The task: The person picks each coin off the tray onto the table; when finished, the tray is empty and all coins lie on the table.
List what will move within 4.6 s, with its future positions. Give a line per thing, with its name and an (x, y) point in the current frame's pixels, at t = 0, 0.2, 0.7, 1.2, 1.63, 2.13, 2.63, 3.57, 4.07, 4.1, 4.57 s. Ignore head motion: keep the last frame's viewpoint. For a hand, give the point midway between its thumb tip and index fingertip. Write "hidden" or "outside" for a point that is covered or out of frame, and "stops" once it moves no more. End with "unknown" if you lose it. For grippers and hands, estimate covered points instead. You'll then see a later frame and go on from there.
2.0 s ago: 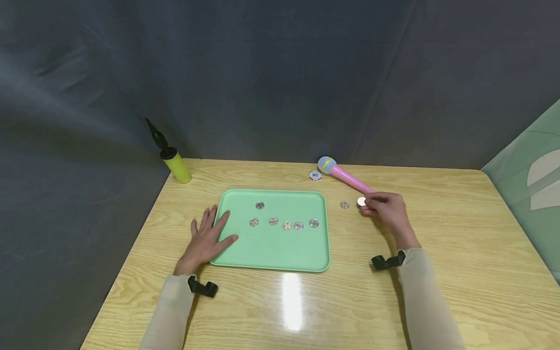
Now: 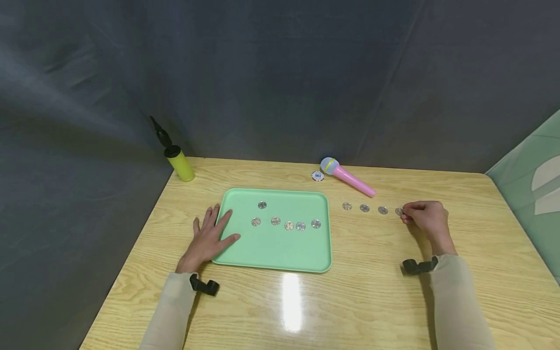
right hand: (411, 208) (410, 205) (393, 198) (362, 194) (338, 196) (313, 201) (293, 205) (278, 203) (271, 202) (271, 203) (267, 206)

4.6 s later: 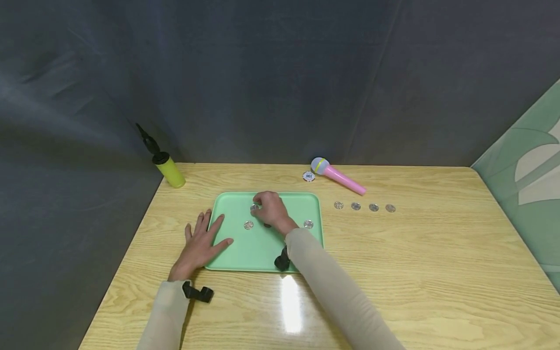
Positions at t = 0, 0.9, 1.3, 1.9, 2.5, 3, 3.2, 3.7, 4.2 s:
silver coin: (254, 207) (253, 207) (253, 208) (259, 208) (265, 207) (279, 205) (284, 204) (302, 201) (321, 199)
right hand: (259, 208) (256, 206) (256, 208) (259, 205) (270, 204) (285, 202) (291, 201) (310, 197) (330, 196)

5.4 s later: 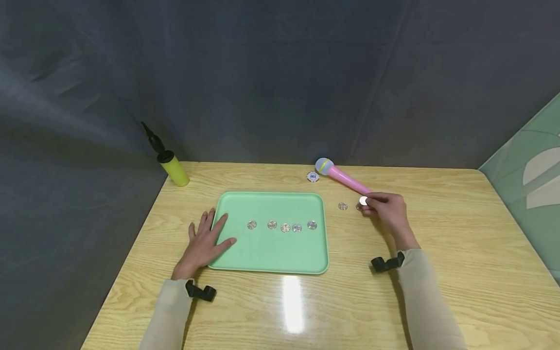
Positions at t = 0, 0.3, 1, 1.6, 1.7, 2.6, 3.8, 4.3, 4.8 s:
silver coin: (363, 200) (373, 201) (399, 204) (412, 210) stops
right hand: (374, 197) (384, 198) (409, 201) (420, 206) (419, 207) (425, 205) (371, 205) (345, 212) (324, 219)

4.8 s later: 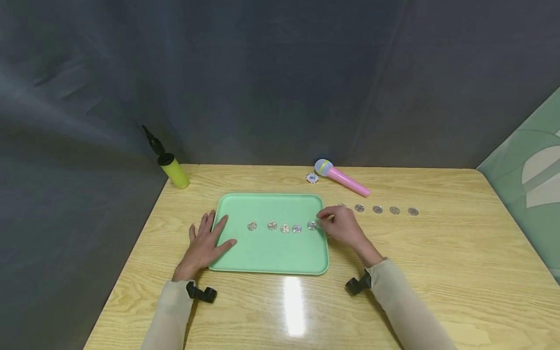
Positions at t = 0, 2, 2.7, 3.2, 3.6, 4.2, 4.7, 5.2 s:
silver coin: (312, 226) (311, 226) (319, 224) (336, 221) (346, 222) stops
right hand: (324, 220) (313, 226) (327, 219) (345, 218) (355, 219) (354, 221) (354, 217) (342, 210)

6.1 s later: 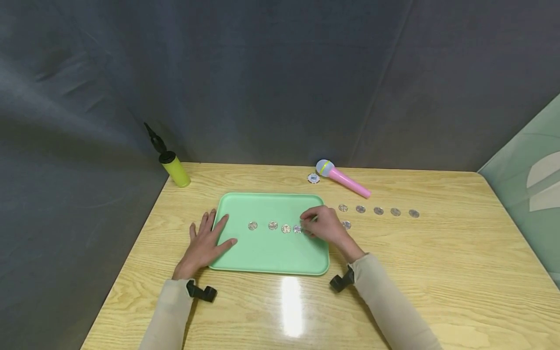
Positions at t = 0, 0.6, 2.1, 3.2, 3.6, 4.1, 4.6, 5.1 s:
silver coin: (297, 228) (297, 228) (298, 229) (316, 224) (329, 221) (347, 220) (358, 222) (363, 224)
right hand: (307, 222) (300, 227) (302, 231) (323, 221) (338, 219) (357, 217) (368, 219) (373, 221)

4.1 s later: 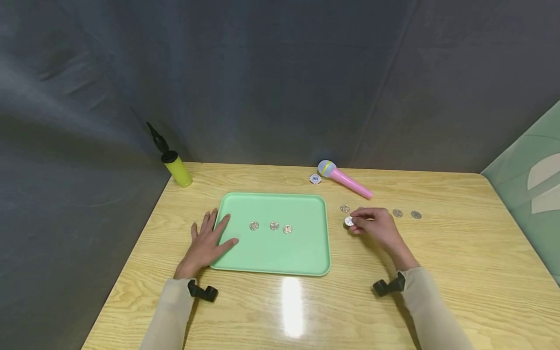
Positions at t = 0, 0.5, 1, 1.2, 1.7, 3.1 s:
silver coin: (349, 221) (360, 222) (365, 225) (365, 226) (365, 226) hidden
right hand: (359, 218) (370, 220) (375, 222) stops

